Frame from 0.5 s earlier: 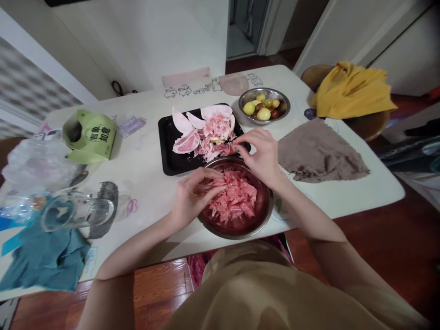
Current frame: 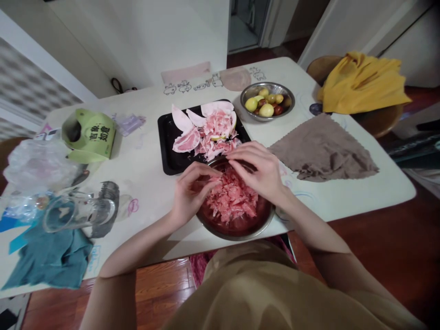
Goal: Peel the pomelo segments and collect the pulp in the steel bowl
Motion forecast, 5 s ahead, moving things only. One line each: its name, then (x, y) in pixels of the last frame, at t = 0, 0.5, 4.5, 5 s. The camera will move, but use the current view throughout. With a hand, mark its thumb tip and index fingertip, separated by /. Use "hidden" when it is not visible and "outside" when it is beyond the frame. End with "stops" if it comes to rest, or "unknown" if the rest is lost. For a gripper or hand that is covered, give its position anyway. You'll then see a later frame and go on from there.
small piece of pink pomelo pulp: (216, 180) (222, 183) (231, 205) (231, 203)
left hand: (220, 184)/(219, 178) (218, 188)/(221, 187) (222, 225)/(230, 228) (226, 232)/(230, 235)
right hand: (233, 161)/(225, 159) (229, 188)/(222, 187) (231, 204)/(232, 209) (232, 202)/(233, 204)

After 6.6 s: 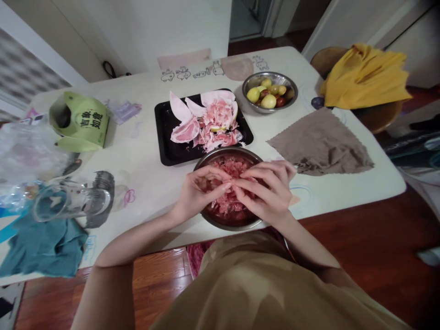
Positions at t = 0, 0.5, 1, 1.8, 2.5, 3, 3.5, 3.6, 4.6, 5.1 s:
left hand: (232, 187)/(230, 180) (229, 188)/(231, 187) (222, 182)/(232, 175) (215, 186)/(241, 182) (226, 185)/(241, 182) (235, 194)/(241, 181) (229, 192)/(234, 182) (229, 193)/(234, 183) (232, 196)/(240, 188) (227, 191)/(229, 181)
right hand: (236, 181)/(234, 183) (240, 180)/(237, 184) (258, 138)/(254, 139) (227, 115)/(224, 118) (251, 181)/(250, 180) (242, 185)/(241, 181) (242, 184)/(240, 184) (240, 184)/(239, 186) (233, 189)/(233, 195) (245, 180)/(242, 184)

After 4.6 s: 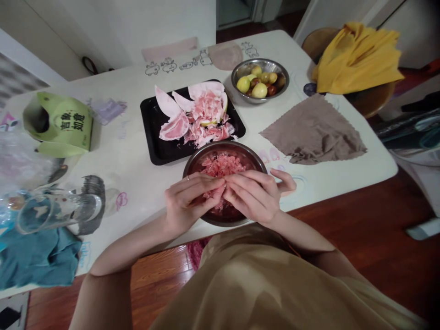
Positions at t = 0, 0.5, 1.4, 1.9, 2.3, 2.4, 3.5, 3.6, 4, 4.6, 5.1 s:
pomelo wedge with white pith: (175, 127) (175, 127) (175, 127) (175, 127) (176, 124) (179, 127) (204, 111) (207, 107) (196, 103) (192, 99) (195, 108)
left hand: (223, 192)/(230, 184) (218, 187)/(219, 177) (214, 173)/(214, 165) (197, 162)/(218, 159) (173, 127)/(173, 116) (180, 130)/(176, 124) (206, 124)/(202, 110) (209, 120)/(207, 105) (205, 114)/(194, 77) (200, 110)/(184, 76) (200, 118)/(196, 90)
right hand: (225, 185)/(225, 191) (236, 175)/(233, 179) (232, 124)/(229, 131) (225, 97)/(217, 106) (226, 103)/(215, 110) (227, 103)/(218, 110) (201, 105)/(212, 105) (205, 100)/(216, 100) (207, 105)/(203, 97) (204, 111)/(198, 90) (207, 116)/(196, 94)

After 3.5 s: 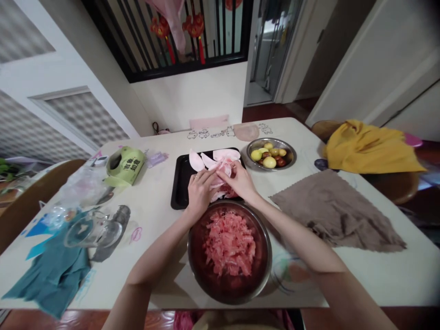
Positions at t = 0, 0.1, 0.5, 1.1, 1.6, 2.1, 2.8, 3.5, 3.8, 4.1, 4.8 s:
pomelo wedge with white pith: (220, 174) (223, 172) (214, 171) (211, 168) (213, 173) (217, 179) (214, 178) (209, 176) (205, 174) (198, 172) (195, 173)
left hand: (220, 183)/(218, 173) (223, 181)/(222, 171) (219, 179)/(215, 157) (215, 177)/(208, 156) (215, 181)/(215, 163) (217, 183)/(220, 168) (208, 181)/(213, 171) (208, 181)/(212, 167) (204, 178)/(206, 165) (199, 174)/(198, 162) (197, 174)/(195, 168)
right hand: (218, 171)/(227, 170) (221, 168)/(230, 168) (222, 173)/(220, 167) (218, 177)/(217, 163) (221, 179)/(216, 163) (223, 179)/(214, 171) (222, 180)/(218, 171) (221, 176)/(213, 168) (221, 179)/(213, 170) (218, 183)/(212, 173) (222, 169)/(225, 171)

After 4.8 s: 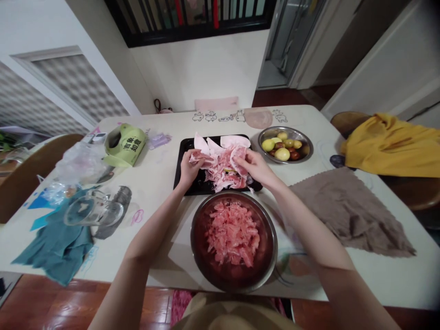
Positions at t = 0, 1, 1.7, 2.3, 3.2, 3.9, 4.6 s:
pomelo segment with membrane: (238, 159) (231, 171) (223, 152) (220, 158) (221, 163) (223, 162) (218, 170)
left hand: (202, 160)/(200, 153) (223, 187)/(223, 166) (208, 151)/(209, 147) (211, 160)/(218, 154) (225, 171)/(224, 152) (225, 171)/(225, 155) (225, 172)/(228, 162)
right hand: (232, 158)/(234, 160) (229, 176)/(229, 168) (232, 162)/(235, 162) (229, 163)/(228, 158) (230, 165)/(228, 168) (234, 161)/(232, 164) (226, 166)/(223, 170)

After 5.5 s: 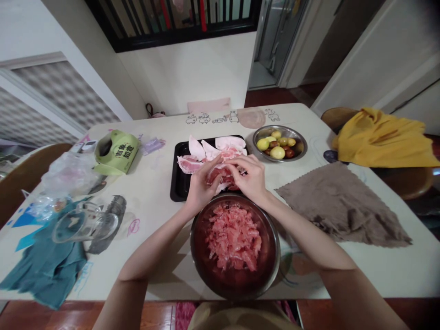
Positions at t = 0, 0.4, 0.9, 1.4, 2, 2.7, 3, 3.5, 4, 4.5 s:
pomelo segment with membrane: (219, 171) (214, 172) (212, 168) (213, 166) (216, 168) (210, 168) (204, 168) (204, 169) (216, 173) (215, 171)
left hand: (224, 175)/(223, 156) (221, 172)/(222, 164) (213, 164)/(218, 161) (215, 165)/(220, 161) (218, 169)/(220, 159) (211, 167)/(215, 156) (208, 163)/(211, 155) (208, 162)/(211, 155) (223, 174)/(221, 157) (223, 174)/(217, 153)
right hand: (228, 163)/(225, 166) (224, 166)/(221, 166) (232, 170)/(230, 172) (221, 169)/(219, 168) (221, 170)/(223, 173) (223, 172)/(225, 176) (222, 172)/(226, 174) (220, 184)/(218, 186) (225, 170)/(221, 170) (226, 166)/(224, 167)

